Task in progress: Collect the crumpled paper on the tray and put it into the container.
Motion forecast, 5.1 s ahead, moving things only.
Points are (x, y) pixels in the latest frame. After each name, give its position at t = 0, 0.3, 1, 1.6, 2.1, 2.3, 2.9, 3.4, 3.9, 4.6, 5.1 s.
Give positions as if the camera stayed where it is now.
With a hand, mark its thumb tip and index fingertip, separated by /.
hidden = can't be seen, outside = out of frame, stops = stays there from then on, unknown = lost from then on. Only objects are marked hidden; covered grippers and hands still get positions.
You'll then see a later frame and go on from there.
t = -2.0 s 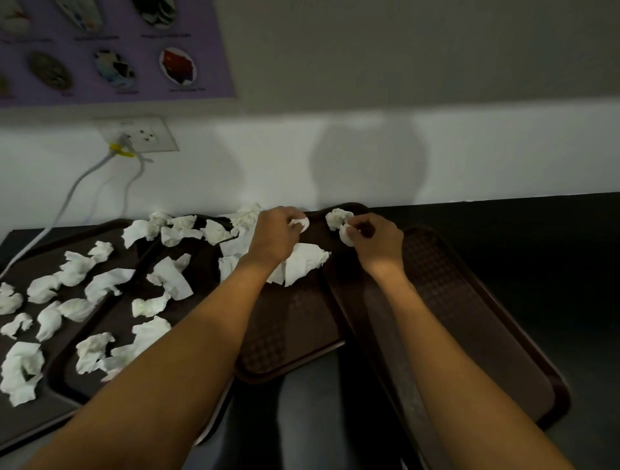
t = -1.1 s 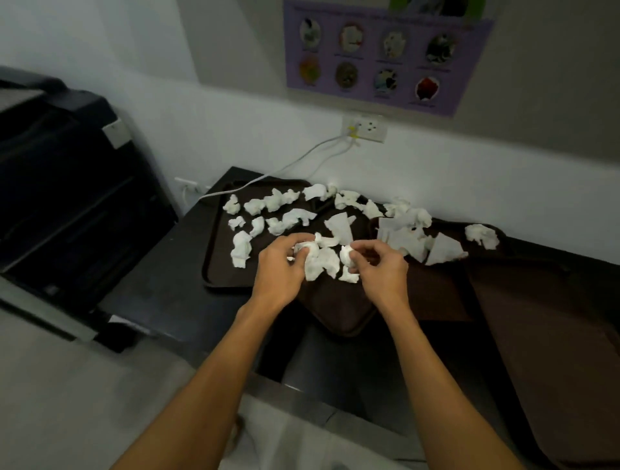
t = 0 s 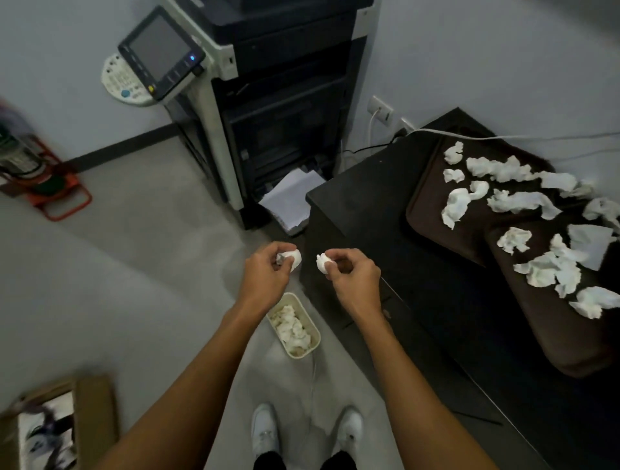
small crumpled white paper: (290, 259) (272, 286) (269, 311) (293, 326) hidden hidden hidden hidden hidden hidden hidden
small crumpled white paper: (324, 263) (308, 291) (311, 320) hidden hidden hidden hidden hidden hidden hidden hidden
left hand: (291, 258)/(295, 250) (275, 286)/(278, 280) (271, 309)/(274, 306) (292, 330)/(294, 319) (286, 329)/(287, 323) (287, 322)/(288, 316) (309, 270)/(310, 257) (445, 242)/(447, 217) outside outside outside
right hand: (329, 264)/(328, 256) (312, 297)/(308, 288) (305, 323)/(306, 315) (310, 338)/(310, 330) (309, 334)/(312, 322) (313, 326)/(314, 315) (333, 277)/(341, 258) (476, 260)/(494, 237) outside outside outside

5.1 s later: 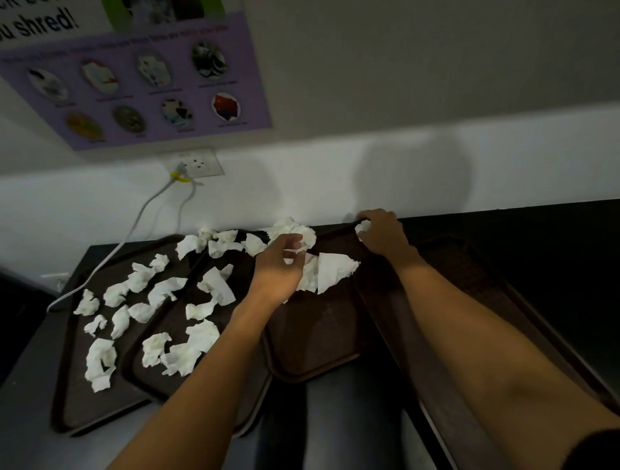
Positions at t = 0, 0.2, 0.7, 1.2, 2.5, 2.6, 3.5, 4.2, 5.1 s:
crumpled white paper: (362, 228) (360, 231) (362, 223) (369, 232) (196, 327) (159, 353) outside outside outside
triangular crumpled white paper: (335, 269) (335, 269) (343, 266) (343, 264) (156, 334) (125, 362) outside outside outside
left hand: (299, 252)/(301, 238) (293, 253)/(297, 240) (334, 266)/(346, 250) (339, 264)/(342, 255) (134, 349)/(136, 332) (99, 376)/(102, 358) outside outside outside
right hand: (360, 233)/(359, 220) (358, 243)/(356, 231) (370, 230)/(366, 220) (371, 238)/(371, 226) (203, 338)/(193, 321) (169, 365)/(160, 348) outside outside outside

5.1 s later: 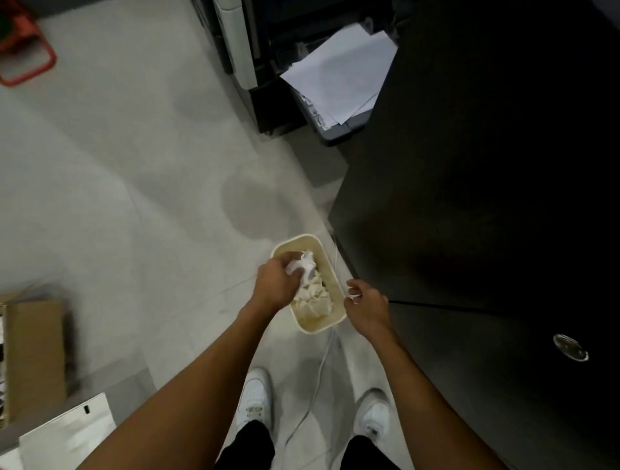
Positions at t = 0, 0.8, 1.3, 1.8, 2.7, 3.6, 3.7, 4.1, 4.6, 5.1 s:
left hand: (301, 268)/(301, 257) (319, 267)/(327, 259) outside unknown
right hand: (348, 301)/(347, 283) (387, 289)/(382, 259) unknown

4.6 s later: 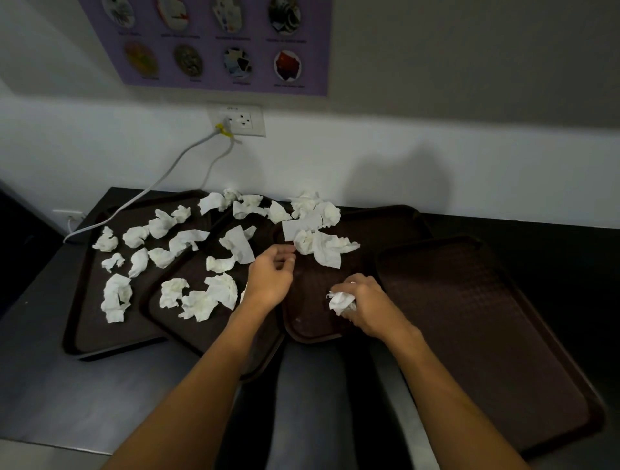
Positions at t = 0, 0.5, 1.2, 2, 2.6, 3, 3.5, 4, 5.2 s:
large crumpled white paper: (341, 301) (359, 276) (377, 273) (274, 288) (81, 399) outside outside outside hidden
crumpled white paper: (333, 248) (333, 248) (350, 245) (203, 283) outside outside outside outside outside
left hand: (291, 258)/(295, 248) (316, 246)/(322, 237) (342, 250)/(349, 239) (208, 290)/(204, 276) outside outside outside outside outside
right hand: (343, 315)/(332, 290) (355, 280)/(357, 267) (374, 277)/(374, 269) (259, 300)/(262, 286) (44, 435)/(47, 417) outside outside outside outside

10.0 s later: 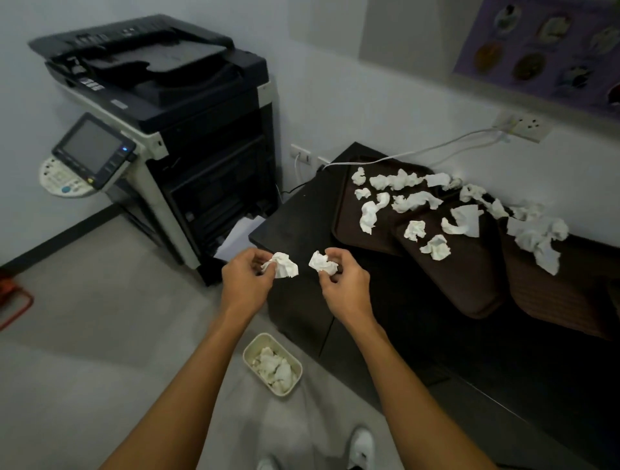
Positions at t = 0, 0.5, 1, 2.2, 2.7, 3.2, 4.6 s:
pointed crumpled white paper: (323, 263) (286, 296) (278, 330) hidden hidden hidden hidden
crumpled white paper: (283, 265) (253, 309) (247, 342) (261, 349) hidden hidden hidden
left hand: (273, 265)/(272, 261) (243, 308)/(242, 306) (238, 342)/(239, 341) (254, 356)/(251, 349) (251, 347)/(251, 342) (271, 293)/(271, 284) (427, 220)/(428, 210)
right hand: (323, 271)/(326, 251) (288, 302)/(287, 289) (279, 336)/(276, 327) (285, 361)/(283, 355) (278, 342)/(278, 328) (295, 292)/(295, 273) (433, 245)/(429, 235)

